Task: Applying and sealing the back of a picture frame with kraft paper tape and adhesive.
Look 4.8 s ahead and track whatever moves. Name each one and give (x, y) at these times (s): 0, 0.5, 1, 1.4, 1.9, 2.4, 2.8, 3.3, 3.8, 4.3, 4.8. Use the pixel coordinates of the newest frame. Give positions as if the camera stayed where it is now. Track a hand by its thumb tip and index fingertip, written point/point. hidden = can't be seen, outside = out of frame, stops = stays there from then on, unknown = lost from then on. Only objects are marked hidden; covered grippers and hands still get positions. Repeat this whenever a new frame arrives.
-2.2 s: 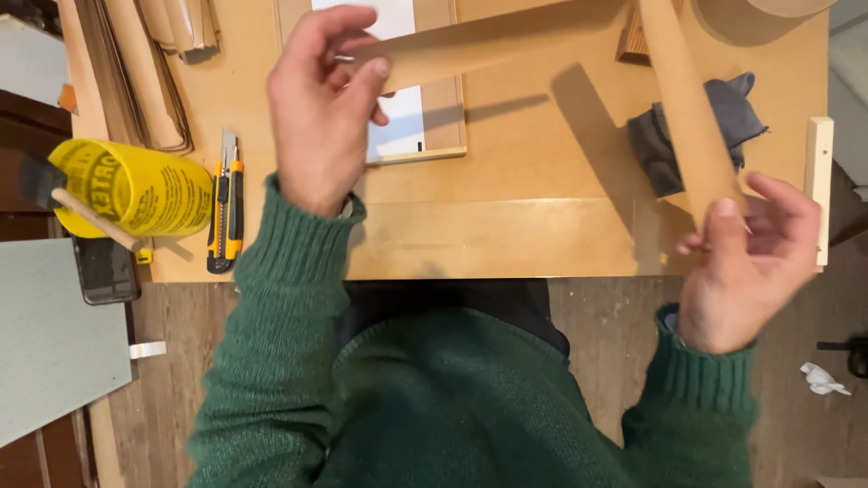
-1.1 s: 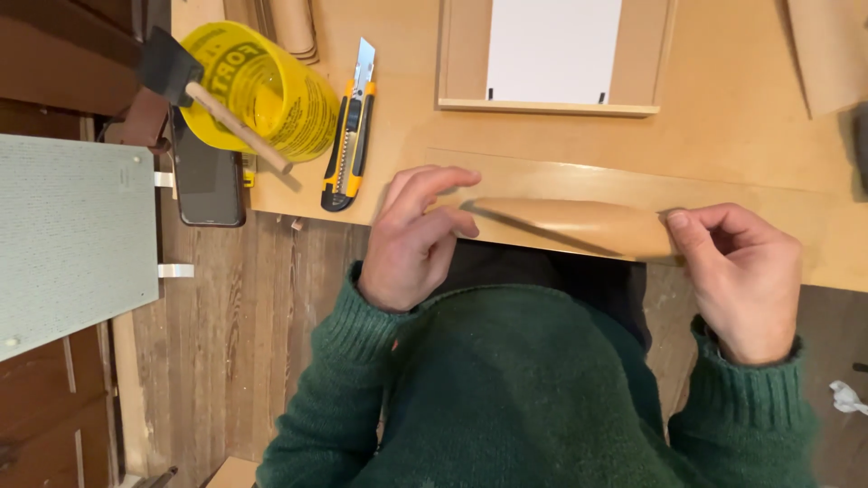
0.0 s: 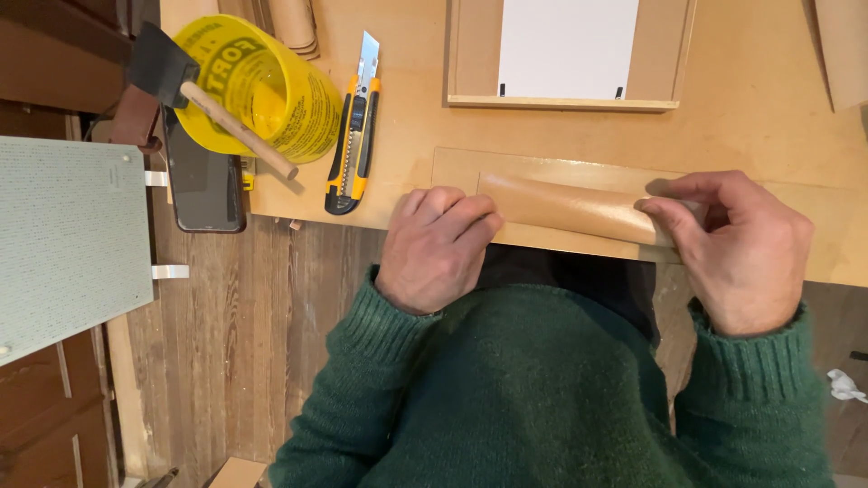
black foam brush with wooden handle: (212, 108) (212, 108) (212, 108) (212, 108) (246, 102) (270, 100) (262, 78) (257, 86) (763, 142) (621, 219) (726, 222)
yellow and black utility knife: (355, 125) (355, 125) (355, 125) (355, 125) (355, 125) (364, 126) (376, 137) (372, 138) (419, 222) (435, 228) (438, 229)
left hand: (478, 236)/(497, 219) (483, 237)/(504, 210) (484, 236)/(503, 212) (485, 235)/(501, 209) (381, 235)/(383, 217) (333, 210)/(294, 188) (350, 207)/(325, 169) (351, 192)/(311, 147) (367, 280)/(377, 229) (401, 280)/(431, 228) (395, 281)/(428, 228)
right hand: (651, 200)/(675, 190) (638, 201)/(667, 186) (640, 204)/(668, 187) (659, 195)/(688, 168) (339, 197)/(254, 152) (241, 123)/(209, 74) (173, 91)/(144, 68) (182, 104)/(153, 77) (851, 201)/(820, 199) (645, 208)/(668, 211) (775, 248)/(762, 229)

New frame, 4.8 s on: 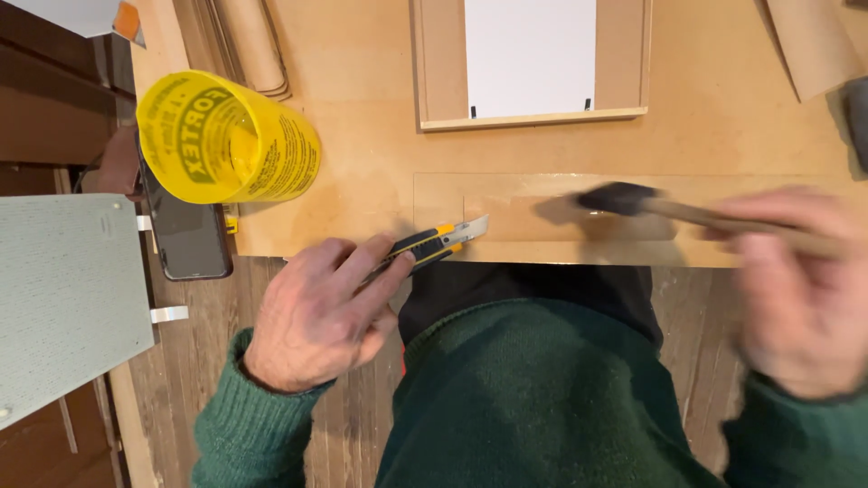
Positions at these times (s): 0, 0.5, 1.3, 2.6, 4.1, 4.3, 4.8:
black foam brush with wooden handle: (698, 216) (776, 230) (728, 243) (766, 214) (405, 236) (409, 225) (406, 207)
yellow and black utility knife: (418, 251) (416, 252) (416, 254) (547, 282) (569, 277) (576, 271) (565, 277)
left hand: (376, 312)/(401, 257) (373, 313)/(397, 260) (375, 312)/(397, 259) (508, 349)/(522, 287) (548, 334)/(555, 291) (549, 346)/(555, 289) (538, 343)/(550, 291)
right hand: (747, 239)/(733, 221) (782, 241)/(781, 241) (753, 251)/(742, 251) (723, 209)/(741, 198) (414, 265)/(431, 233) (409, 255)/(432, 221) (385, 240)/(393, 202)

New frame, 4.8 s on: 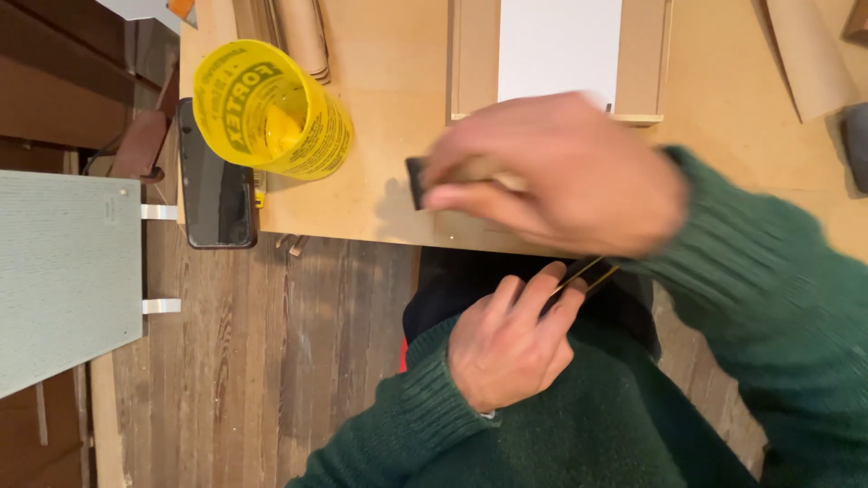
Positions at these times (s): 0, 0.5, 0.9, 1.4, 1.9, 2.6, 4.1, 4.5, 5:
kraft paper tape strip: (594, 221) (594, 221) (594, 221) (594, 221) (594, 221) (594, 221) (594, 220) (629, 230) (677, 253)
black foam brush with wooden handle: (468, 175) (604, 197) (822, 243) (790, 281) (513, 167) (232, 124) stops
yellow and black utility knife: (586, 274) (470, 244) (474, 242) (402, 178) (403, 165) (383, 164) (384, 173) stops
left hand: (557, 334)/(575, 282) (445, 307)/(458, 257) (438, 296)/(455, 251) (395, 238)/(393, 198) (403, 232)/(386, 189) (395, 223)/(381, 175) (652, 277)/(652, 240) (624, 247)/(626, 229) (689, 274)/(684, 251)
right hand: (446, 202)/(454, 171) (638, 179)/(639, 184) (851, 247)/(839, 249) (829, 290)/(815, 294) (531, 219)/(522, 199) (350, 232)/(317, 142) (752, 252)/(672, 260) (713, 291)/(713, 247) (609, 271)/(610, 212)

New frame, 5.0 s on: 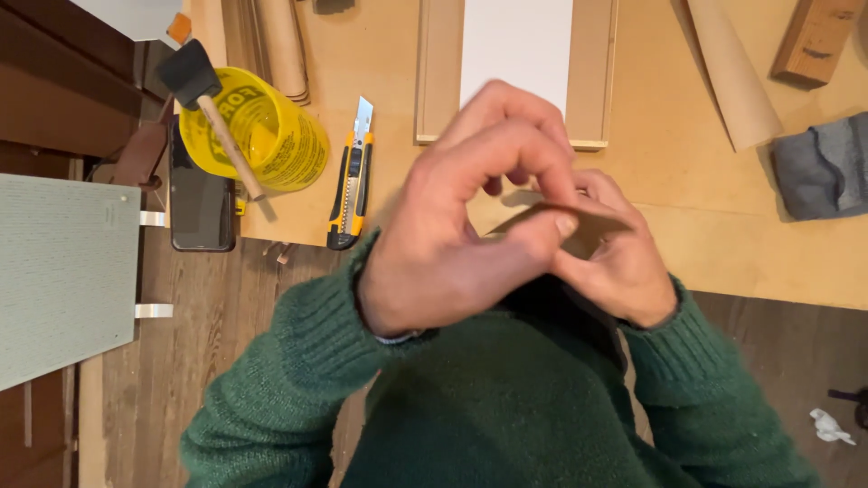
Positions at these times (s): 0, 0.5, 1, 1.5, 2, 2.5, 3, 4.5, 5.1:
kraft paper tape strip: (576, 228) (571, 203) (528, 134) (524, 121) (525, 122) (526, 124) (528, 122) (537, 123) (527, 121)
left hand: (550, 228)/(545, 209) (538, 183)/(523, 175) (429, 136)/(416, 130) (421, 125)/(408, 126) (420, 129)/(407, 130) (420, 123)/(400, 117) (423, 125)/(402, 116) (413, 118)/(404, 87) (429, 132)/(423, 101)
right hand: (541, 254)/(543, 201) (523, 245)/(527, 193) (634, 145)/(641, 138) (612, 122)/(615, 118) (613, 122)/(617, 119) (616, 121)/(623, 119) (620, 118)/(628, 118) stops

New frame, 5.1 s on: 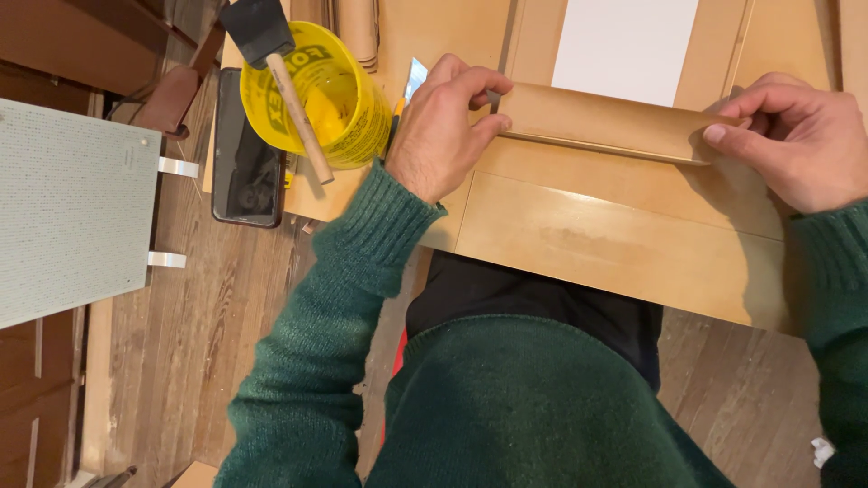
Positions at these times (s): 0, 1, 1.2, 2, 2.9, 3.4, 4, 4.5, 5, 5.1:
kraft paper tape strip: (608, 123) (605, 124) (605, 124) (595, 124) (593, 133) (598, 133) (601, 130) (594, 133) (587, 136) (587, 136)
left hand: (503, 123)/(502, 88) (501, 124)/(501, 87) (502, 127)/(501, 89) (639, 253)/(602, 145) (650, 271)/(632, 174) (705, 286)/(695, 188) (704, 285)/(702, 194) (700, 293)/(693, 210) (570, 360)/(535, 360) (537, 341)/(507, 343)
right hand: (715, 133)/(721, 133) (712, 134)/(717, 132) (711, 135)/(715, 131) (702, 131)/(704, 126) (709, 142)/(706, 139) (703, 144)/(702, 136) (715, 144)/(712, 126) (701, 164)/(731, 111) (710, 130)/(751, 92) (710, 129)/(754, 88)

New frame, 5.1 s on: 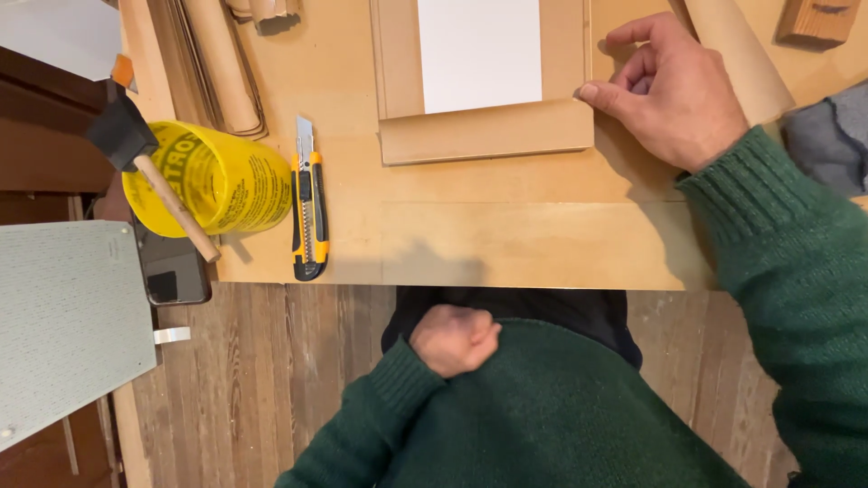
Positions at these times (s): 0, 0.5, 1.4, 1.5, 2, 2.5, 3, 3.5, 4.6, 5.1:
left hand: (498, 331)/(469, 339) (465, 286)/(441, 297) (460, 284)/(463, 271) (458, 284)/(461, 270) (476, 359)/(442, 357) (399, 230)/(406, 240) (550, 445)/(569, 272) outside/(599, 312) (354, 153)/(346, 152) (353, 149)/(341, 151)
right hand: (589, 90)/(621, 39) (590, 143)/outside (375, 102)/outside (375, 93)/(360, 12) (588, 210)/(622, 240) (629, 253)/(621, 234) (574, 412)/(611, 231) (617, 324)/(633, 197) (521, 144)/(528, 131) (377, 154)/(384, 144)

